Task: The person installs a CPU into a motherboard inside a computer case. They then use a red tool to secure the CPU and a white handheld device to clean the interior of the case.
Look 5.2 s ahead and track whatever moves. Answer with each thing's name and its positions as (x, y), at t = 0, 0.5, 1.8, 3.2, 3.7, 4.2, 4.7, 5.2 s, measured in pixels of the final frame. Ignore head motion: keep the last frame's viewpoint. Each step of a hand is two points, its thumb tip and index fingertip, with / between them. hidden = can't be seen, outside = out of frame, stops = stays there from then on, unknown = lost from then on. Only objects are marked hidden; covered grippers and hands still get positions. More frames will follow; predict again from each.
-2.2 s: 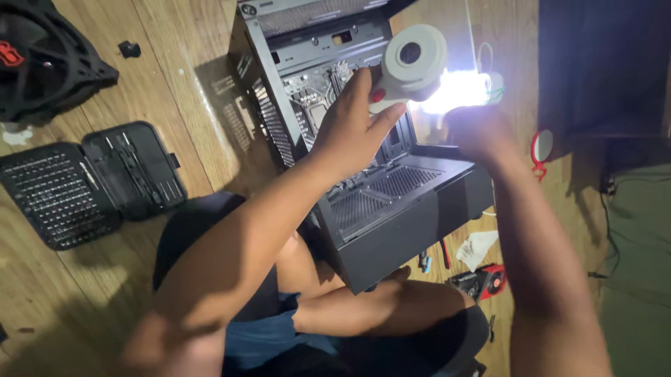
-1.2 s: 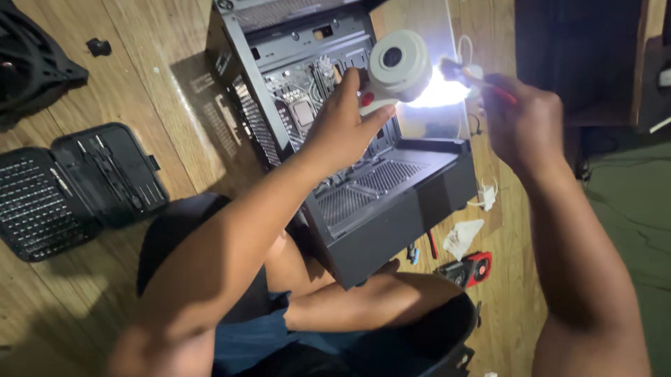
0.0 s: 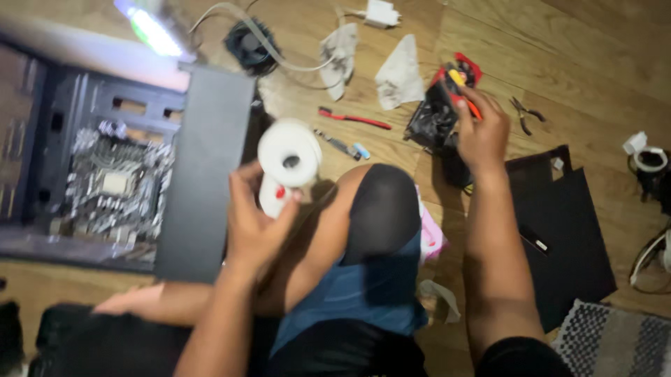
white handheld air blower: (287, 162) (293, 191) (332, 100) (346, 95) stops
yellow and red paintbrush: (461, 89) (426, 52) hidden (405, 38) stops
used white wipes: (399, 75) (399, 75) (506, 191) (323, 287) outside outside outside outside
left hand: (296, 196)/(262, 169) (295, 218)/(267, 196) (323, 125)/(314, 103) (278, 323)/(279, 306) outside outside outside (120, 318)/(14, 283)
right hand: (461, 101)/(463, 89) (410, 72)/(422, 57) (519, 214)/(521, 202) (358, 257)/(339, 224) outside outside outside (71, 347)/(81, 283)

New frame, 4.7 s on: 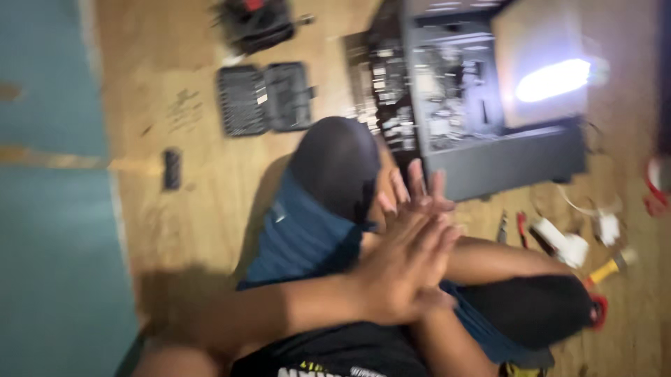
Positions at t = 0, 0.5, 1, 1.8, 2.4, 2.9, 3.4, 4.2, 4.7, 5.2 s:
used white wipes: (156, 360) (190, 298) hidden hidden hidden hidden hidden hidden hidden hidden
left hand: (443, 280)/(438, 213) (536, 201)/(553, 143) (471, 62)/(466, 51) (460, 57)/(461, 35) (483, 76)/(483, 53) (521, 184)/(533, 151) (513, 151)/(552, 105) (608, 27)/outside (598, 60)/(577, 37) (584, 72)/(577, 51)
right hand: (447, 240)/(428, 194) (554, 193)/(553, 173) (528, 121)/(542, 99) (506, 138)/(511, 116) (505, 143)/(516, 111) (562, 155)/(580, 142) (587, 232)/(611, 216) (670, 133)/outside (603, 67)/(622, 50) (582, 58)/(615, 47)

